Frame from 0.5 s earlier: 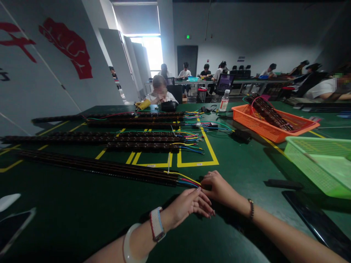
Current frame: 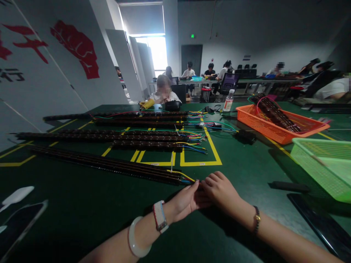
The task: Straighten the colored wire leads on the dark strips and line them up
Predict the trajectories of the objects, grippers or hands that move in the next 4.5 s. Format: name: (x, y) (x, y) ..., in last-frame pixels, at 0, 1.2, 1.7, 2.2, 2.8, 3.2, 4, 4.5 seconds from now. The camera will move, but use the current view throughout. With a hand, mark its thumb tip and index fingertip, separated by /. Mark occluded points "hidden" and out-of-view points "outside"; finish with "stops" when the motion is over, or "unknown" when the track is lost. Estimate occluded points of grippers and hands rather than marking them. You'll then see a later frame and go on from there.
right hand: (204, 188)/(204, 187) (212, 204)/(212, 198) (214, 186)/(220, 190) (210, 172)/(213, 172) (214, 184)/(213, 178) (209, 208)/(216, 201) (209, 177)/(215, 181) (214, 180)/(223, 190)

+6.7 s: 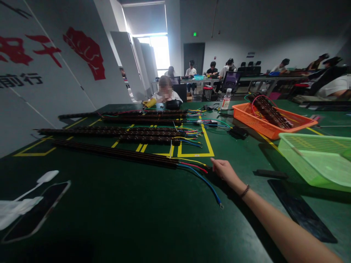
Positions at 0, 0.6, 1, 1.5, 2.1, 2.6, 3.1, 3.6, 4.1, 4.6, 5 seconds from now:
right hand: (211, 159)/(214, 171) (204, 161)/(205, 167) (191, 168)/(191, 168) (192, 168)/(197, 173) (192, 171)/(194, 170) (195, 166)/(203, 172) (193, 168)/(194, 176) (194, 167)/(199, 173) (193, 170)/(195, 176) (200, 171)/(198, 172) (198, 179)/(200, 176)

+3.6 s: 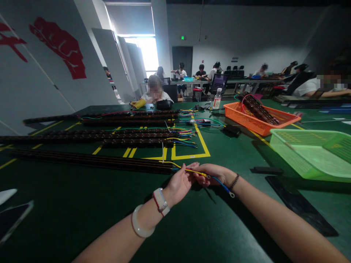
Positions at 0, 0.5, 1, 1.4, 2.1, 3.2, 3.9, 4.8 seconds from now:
left hand: (186, 163)/(196, 161) (188, 164)/(196, 164) (188, 165)/(193, 167) (188, 165)/(195, 170) (189, 165)/(198, 168) (189, 165)/(194, 170) (189, 165)/(194, 170) (188, 166)/(192, 172)
right hand: (191, 169)/(196, 176) (190, 174)/(192, 180) (197, 174)/(195, 175) (197, 183)/(198, 180) (201, 183)/(200, 183) (201, 160)/(200, 161) (197, 175)/(201, 177) (197, 164)/(203, 166)

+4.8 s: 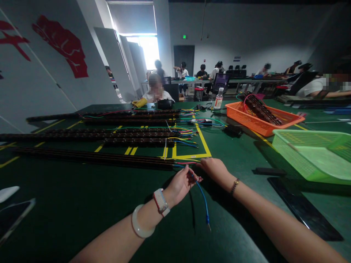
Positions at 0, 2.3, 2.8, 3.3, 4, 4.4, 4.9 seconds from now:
dark strip with yellow, red and blue leads: (103, 159) (114, 159) (114, 160) (108, 158) (105, 158) (102, 159) (102, 160)
left hand: (189, 166)/(193, 173) (195, 170)/(202, 179) (195, 170)/(202, 178) (197, 171)/(202, 179) (193, 167)/(205, 178) (190, 165)/(197, 168) (188, 166)/(189, 168)

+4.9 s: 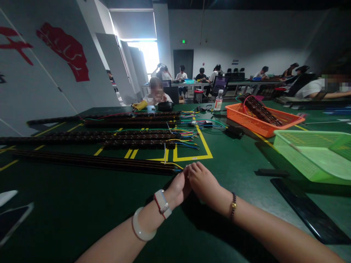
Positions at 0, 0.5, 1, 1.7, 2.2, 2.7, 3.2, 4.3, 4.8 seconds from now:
left hand: (190, 167)/(191, 169) (190, 168)/(195, 170) (191, 168)/(195, 171) (189, 165)/(197, 171) (189, 165)/(198, 171) (189, 164)/(198, 170) (190, 165)/(200, 171) (191, 167)/(196, 172) (191, 167)/(197, 173)
right hand: (191, 179)/(189, 173) (199, 178)/(205, 178) (201, 178)/(201, 180) (198, 155)/(200, 156) (199, 155)/(199, 155) (200, 156)/(200, 155) (202, 187)/(209, 182) (200, 171)/(207, 175) (204, 183)/(210, 198)

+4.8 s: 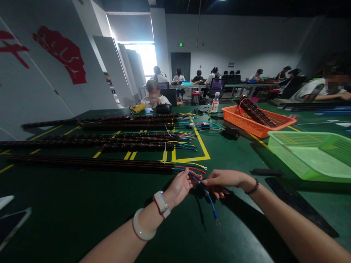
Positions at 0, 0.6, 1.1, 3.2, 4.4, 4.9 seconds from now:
dark strip with yellow, red and blue leads: (101, 164) (101, 161) (103, 158) (101, 154) (103, 150) (106, 148)
long speckled dark strip with green lead: (101, 137) (101, 137) (101, 137) (99, 136) (105, 132) (106, 128)
left hand: (189, 168)/(195, 174) (197, 172)/(201, 182) (196, 171)/(200, 181) (109, 149)/(99, 148) (108, 148)/(103, 148) (110, 145)/(105, 146)
right hand: (202, 183)/(208, 198) (202, 174)/(214, 183) (202, 177)/(213, 185) (172, 134)/(175, 131) (172, 133)/(176, 128) (165, 111)/(167, 103)

